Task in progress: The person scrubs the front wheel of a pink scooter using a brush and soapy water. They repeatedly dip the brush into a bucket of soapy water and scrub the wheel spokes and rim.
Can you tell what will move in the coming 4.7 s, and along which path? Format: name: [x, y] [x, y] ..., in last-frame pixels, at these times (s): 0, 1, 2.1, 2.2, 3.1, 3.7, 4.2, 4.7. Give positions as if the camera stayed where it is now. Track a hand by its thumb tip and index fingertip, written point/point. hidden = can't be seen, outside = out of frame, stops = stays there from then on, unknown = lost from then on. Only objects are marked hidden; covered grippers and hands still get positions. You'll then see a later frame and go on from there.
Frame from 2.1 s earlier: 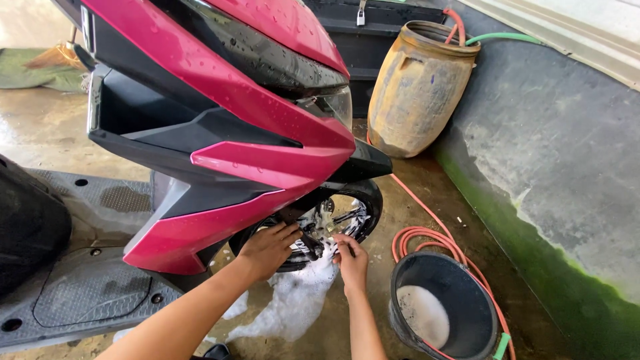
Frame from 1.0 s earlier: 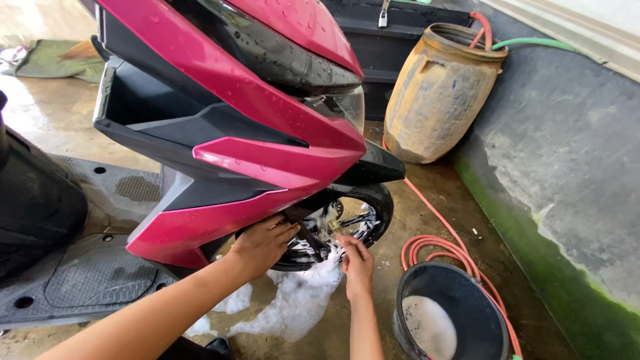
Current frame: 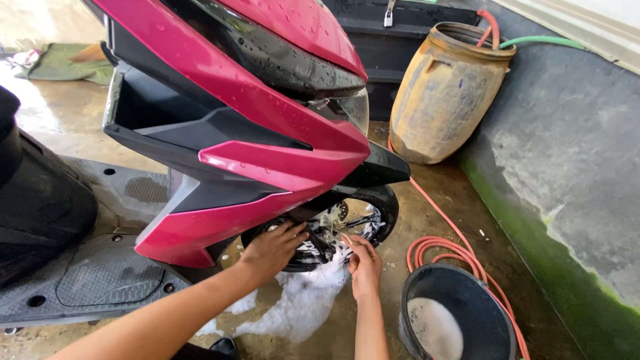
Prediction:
right hand: [354, 245]/[352, 237] [349, 241]/[346, 232] [344, 242]/[332, 235] [340, 248]/[330, 240] [344, 247]/[337, 238] [352, 245]/[348, 240] [347, 247]/[341, 241] [340, 252]/[334, 244]

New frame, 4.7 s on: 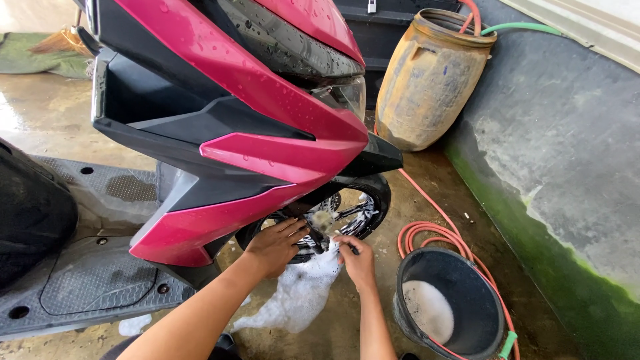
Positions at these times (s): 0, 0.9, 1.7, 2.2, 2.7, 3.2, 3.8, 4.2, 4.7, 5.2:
small paintbrush with black-tipped handle: [338, 234] [337, 232] [338, 231] [344, 228] [341, 225] [343, 225] [342, 228] [347, 221] [338, 224] [334, 229]
right hand: [340, 247]/[333, 240] [340, 243]/[331, 236] [340, 243]/[332, 235] [346, 238]/[339, 228] [342, 239]/[334, 229] [344, 240]/[337, 227] [341, 238]/[335, 229] [343, 235]/[337, 226] [337, 235]/[327, 226] [334, 242]/[326, 234]

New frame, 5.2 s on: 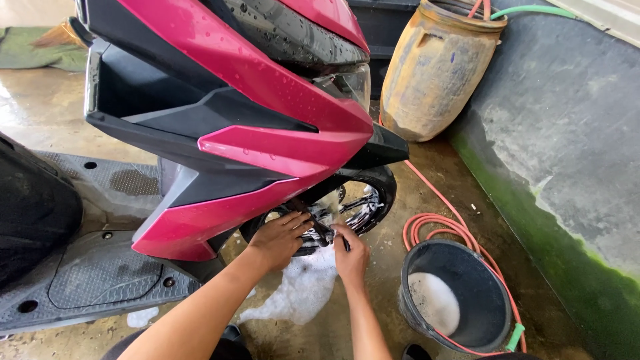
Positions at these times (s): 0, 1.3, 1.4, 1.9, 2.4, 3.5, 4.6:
small paintbrush with black-tipped handle: [337, 224] [328, 227] [335, 224] [342, 222] [340, 224] [441, 254] [441, 276]
left hand: [289, 252]/[294, 241] [288, 254]/[294, 241] [288, 254]/[294, 241] [288, 252]/[293, 240] [288, 249]/[292, 240] [360, 280]/[384, 263] [365, 276]/[396, 258]
right hand: [337, 237]/[329, 229] [330, 238]/[322, 230] [339, 234]/[330, 228] [345, 235]/[338, 228] [344, 235]/[338, 228] [441, 259]/[439, 254] [440, 280]/[439, 274]

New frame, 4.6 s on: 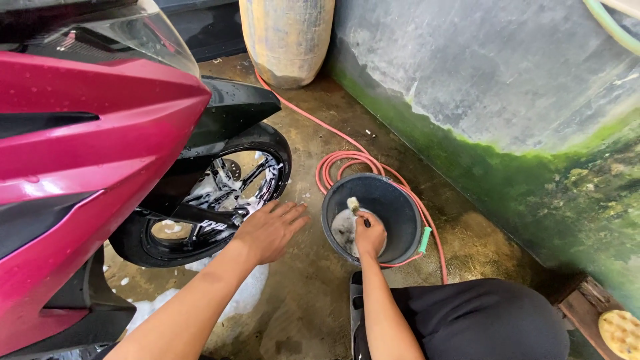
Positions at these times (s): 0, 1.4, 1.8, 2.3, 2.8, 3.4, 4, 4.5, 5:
small paintbrush with black-tipped handle: [359, 213] [358, 214] [358, 214] [363, 211] [333, 179] [248, 183] [245, 188] [244, 190] [241, 195]
left hand: [281, 247]/[304, 217] [280, 244]/[304, 214] [279, 246]/[303, 215] [269, 246]/[281, 223] [232, 239]/[240, 224] [207, 256]/[213, 231] [200, 251]/[206, 238] [202, 250]/[206, 235] [199, 242]/[206, 232]
right hand: [360, 218]/[357, 213] [360, 220]/[358, 215] [361, 220]/[358, 215] [366, 219]/[364, 212] [347, 184]/[347, 179] [264, 186]/[261, 178] [245, 196]/[241, 176] [248, 200]/[239, 183] [244, 204]/[236, 195]

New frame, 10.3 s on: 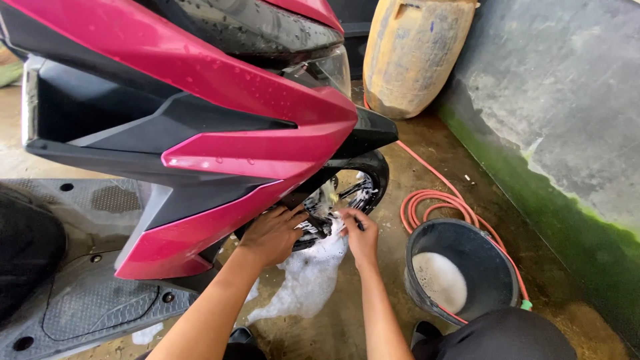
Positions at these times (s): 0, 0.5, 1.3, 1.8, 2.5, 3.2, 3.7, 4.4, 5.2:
right hand: [345, 217]/[338, 211] [348, 219]/[341, 213] [348, 216]/[344, 209] [351, 211]/[347, 198] [349, 211]/[346, 200] [348, 211]/[346, 200] [348, 210]/[346, 201] [336, 216]/[328, 204] [341, 220]/[332, 208]

